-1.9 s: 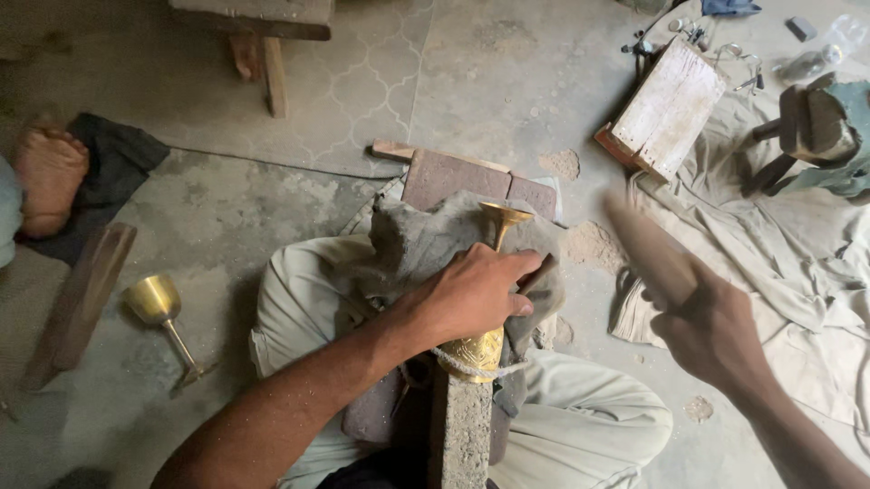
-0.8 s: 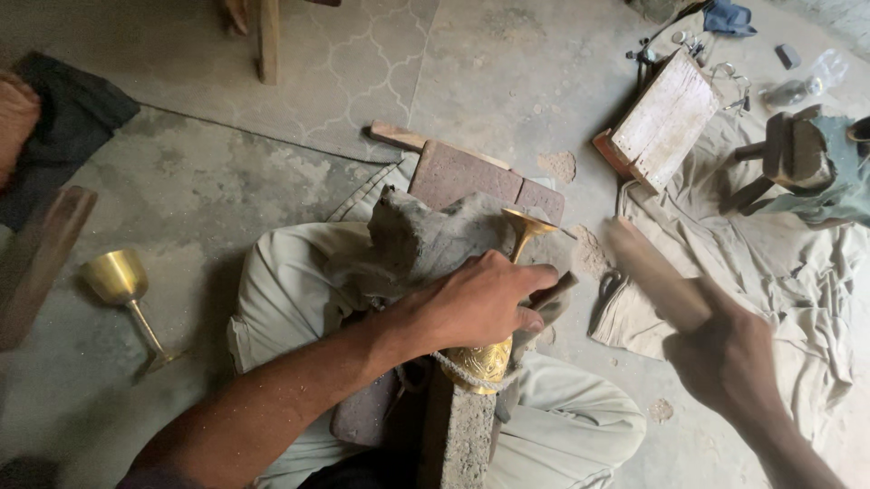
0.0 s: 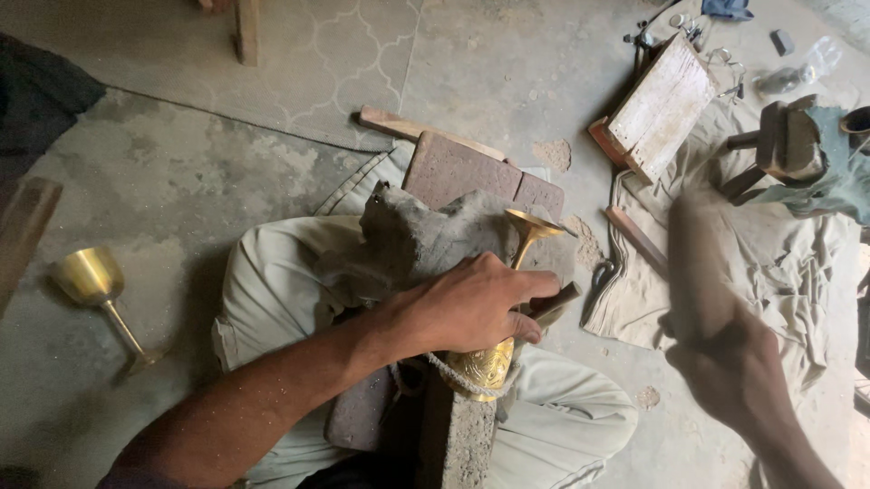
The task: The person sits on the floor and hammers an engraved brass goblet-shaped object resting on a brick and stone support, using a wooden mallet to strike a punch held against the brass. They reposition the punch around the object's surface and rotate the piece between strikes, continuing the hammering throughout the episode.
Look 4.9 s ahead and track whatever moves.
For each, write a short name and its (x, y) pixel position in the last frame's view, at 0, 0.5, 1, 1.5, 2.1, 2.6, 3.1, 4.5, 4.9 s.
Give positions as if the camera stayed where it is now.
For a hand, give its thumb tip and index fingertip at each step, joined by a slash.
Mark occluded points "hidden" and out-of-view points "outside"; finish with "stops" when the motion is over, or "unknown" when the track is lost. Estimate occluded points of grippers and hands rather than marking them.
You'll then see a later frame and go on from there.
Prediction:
engraved brass goblet: (484, 356) (484, 356) (484, 356) (484, 356) (484, 356) (484, 356) (484, 356) (517, 305) (518, 320)
wooden mallet stick: (701, 283) (687, 317) (700, 329) (704, 335) (692, 344) (737, 317) (684, 440) hidden hidden
metal punch: (553, 302) (555, 311) (555, 319) (550, 326) (545, 332) (541, 333) (458, 320) (463, 283) (467, 289)
left hand: (541, 346)/(534, 306) (538, 356)/(533, 314) (541, 362)/(527, 322) (536, 370)/(521, 330) (531, 369)/(515, 332) (525, 364)/(514, 335) (473, 327)/(465, 312) (461, 309)/(448, 290) (468, 313)/(453, 294)
right hand: (672, 344)/(683, 298) (701, 360)/(692, 307) (708, 378)/(703, 331) (712, 363)/(711, 325) (703, 365)/(705, 330) (685, 377)/(697, 343) (655, 455)/(683, 424) (505, 273)/(500, 250) (510, 278)/(506, 254)

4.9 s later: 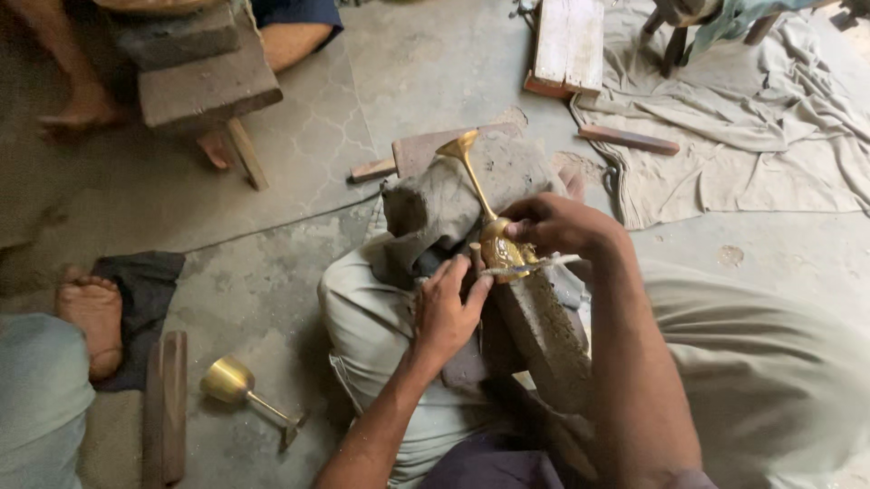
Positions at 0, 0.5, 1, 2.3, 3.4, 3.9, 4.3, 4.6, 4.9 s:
engraved brass goblet: (499, 236) (500, 242) (493, 246) (498, 280) stops
wooden mallet stick: hidden (591, 428) (591, 428) (619, 123) (605, 190) (617, 119) (607, 166) (627, 176) (626, 140)
metal punch: (477, 259) (469, 256) (462, 271) (487, 234) (489, 266) (490, 241) (498, 236) (502, 236) (512, 238)
left hand: (488, 277)/(470, 270) (484, 273)/(469, 256) (479, 289)/(462, 272) (500, 252)/(476, 231) (505, 277)/(482, 259) (508, 257)/(481, 241) (514, 256)/(486, 240) (517, 256)/(494, 240) (531, 258)/(506, 238)
right hand: (506, 234)/(497, 221) (494, 242)/(488, 227) (493, 256)/(486, 241) (603, 202)/(618, 160) (625, 201)/(593, 178) (620, 203)/(612, 162) (632, 188)/(605, 171) (664, 180)/(637, 169) (663, 187)/(650, 146)

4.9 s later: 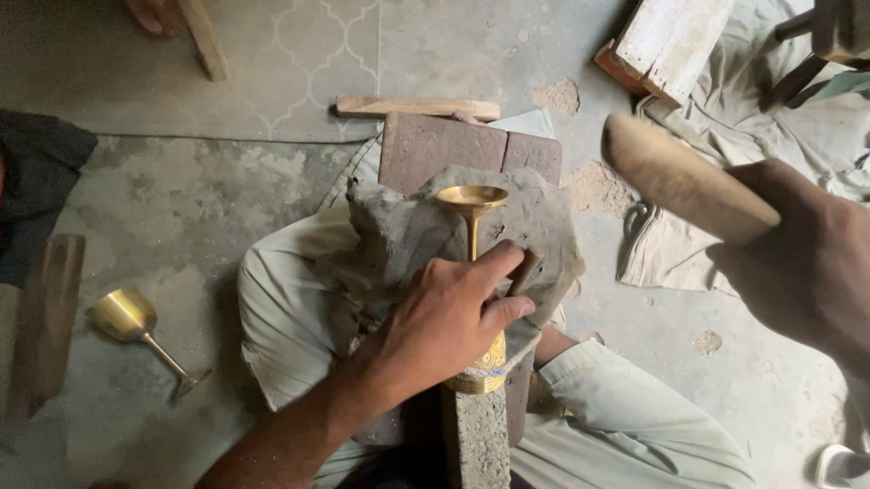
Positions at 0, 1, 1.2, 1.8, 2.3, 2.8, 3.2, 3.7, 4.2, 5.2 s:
wooden mallet stick: (714, 197) (703, 256) (701, 245) (719, 253) (783, 203) (757, 259) (766, 259) (815, 223) (761, 271) (758, 287)
metal punch: (522, 274) (546, 271) (546, 270) (557, 282) (562, 286) (567, 291) (571, 295) (569, 301) (566, 302) (560, 309)
left hand: (533, 308)/(514, 271) (549, 311)/(542, 262) (549, 310)/(542, 268) (556, 322)/(544, 277) (563, 329)/(548, 289) (565, 336)/(551, 296) (563, 345)/(555, 297) (566, 353)/(562, 300) (559, 348)/(551, 299) (545, 337)/(539, 309)
right hand: (719, 264)/(733, 206) (738, 277)/(721, 233) (730, 254)/(714, 227) (752, 283)/(744, 232) (764, 283)/(752, 255) (775, 293)/(775, 263) (773, 294)/(769, 255) (794, 306)/(780, 268) (777, 309)/(787, 277) (801, 309)/(790, 302)

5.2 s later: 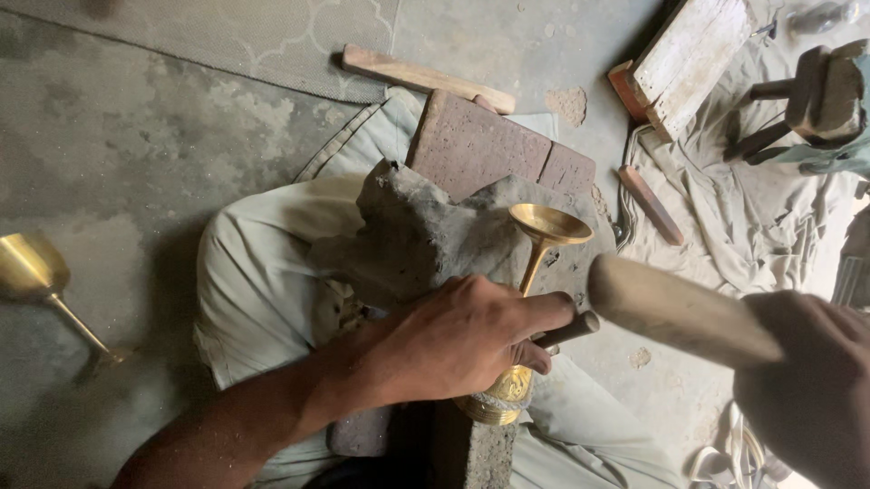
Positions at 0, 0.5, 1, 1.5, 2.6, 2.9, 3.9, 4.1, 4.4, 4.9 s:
engraved brass goblet: (506, 383) (506, 383) (506, 383) (506, 383) (528, 454) (531, 473) (532, 459) (510, 466) (466, 483) outside
wooden mallet stick: (714, 323) (794, 325) (641, 376) hidden hidden hidden hidden hidden hidden hidden
metal punch: (568, 330) (561, 335) (477, 321) (429, 243) (392, 362) (390, 188) (557, 89) (524, 145) (484, 184) (392, 289)
speckled stone slab: (481, 455) (481, 455) (481, 455) (481, 455) (501, 393) (476, 436) (476, 413) (470, 408) (489, 438) (489, 438)
grey rag: (465, 239) (465, 239) (465, 239) (465, 239) (465, 239) (465, 239) (531, 178) (496, 209) (471, 238) (470, 225)
white rope loop: (498, 402) (498, 402) (498, 402) (498, 402) (466, 438) (514, 391) stops
left hand: (547, 355)/(548, 327) (531, 353)/(549, 333) (499, 340)/(501, 316) (456, 257)/(441, 215) (418, 346)/(429, 320) (400, 175)/(426, 125) (601, 107)/(549, 94) (551, 155)/(511, 141) (505, 196)/(471, 183) (409, 289)/(404, 277)
right hand: (747, 350)/(738, 341) (733, 354)/(723, 338) (650, 415)/(671, 392) (428, 409)/(494, 351) (420, 422)/(501, 347) (450, 447)/(499, 364) (456, 462)/(500, 397) (436, 474)/(480, 412) outside/(437, 433) outside/(412, 464)

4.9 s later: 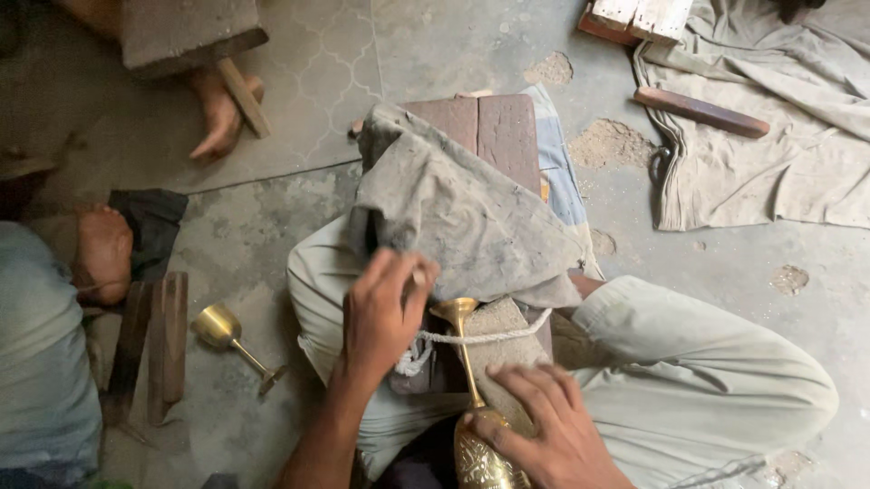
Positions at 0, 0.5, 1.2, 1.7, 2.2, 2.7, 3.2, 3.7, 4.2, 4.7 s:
wooden mallet stick: hidden hidden (566, 376) (640, 321) (598, 299) (640, 296) (650, 259) (629, 246) (644, 246) (688, 246)
metal punch: (416, 277) (414, 306) (411, 264) (478, 274) (468, 285) (478, 283) (489, 268) (487, 274) (495, 279) hidden
left hand: (429, 273)/(423, 265) (439, 303)/(419, 299) (436, 279)/(420, 254) (477, 291)/(484, 259) (471, 293)/(477, 269) (484, 291)/(502, 262) (496, 285)/(488, 257) (499, 293)/(491, 265) (506, 295)/(501, 269) (506, 298)/(504, 279)
right hand: (496, 443)/(476, 417) (511, 479)/(495, 446) (542, 386)/(564, 343) (621, 374)/(645, 319) (600, 339)/(613, 273) (647, 293)/(638, 263) (681, 275)/(661, 230) (665, 266)/(652, 220) (681, 245)/(644, 214) (675, 234)/(631, 217)

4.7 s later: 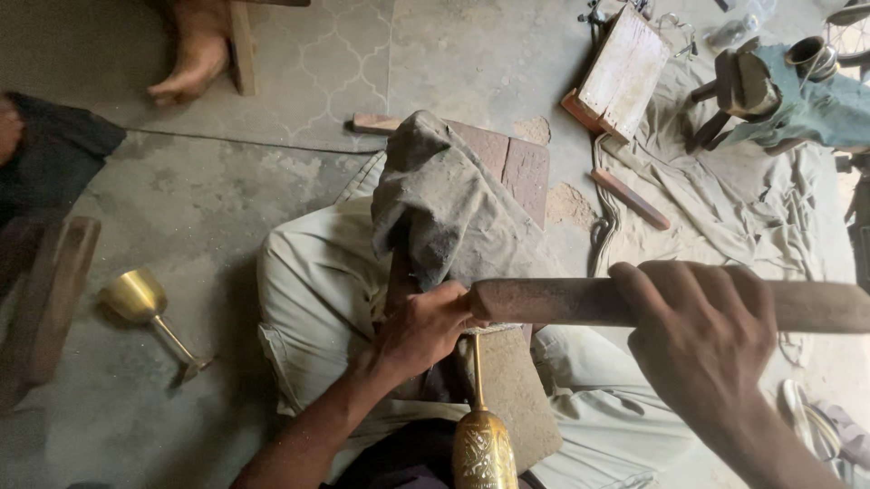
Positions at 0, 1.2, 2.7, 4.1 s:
wooden mallet stick: (659, 304) (627, 288) (572, 313) (563, 349)
left hand: (482, 319)/(486, 302) (475, 331)/(485, 303) (457, 313)/(459, 287) (456, 314)/(465, 295)
right hand: (648, 293)/(622, 272) (646, 285)/(611, 255) (576, 349)/(595, 299) (562, 374)/(585, 324)

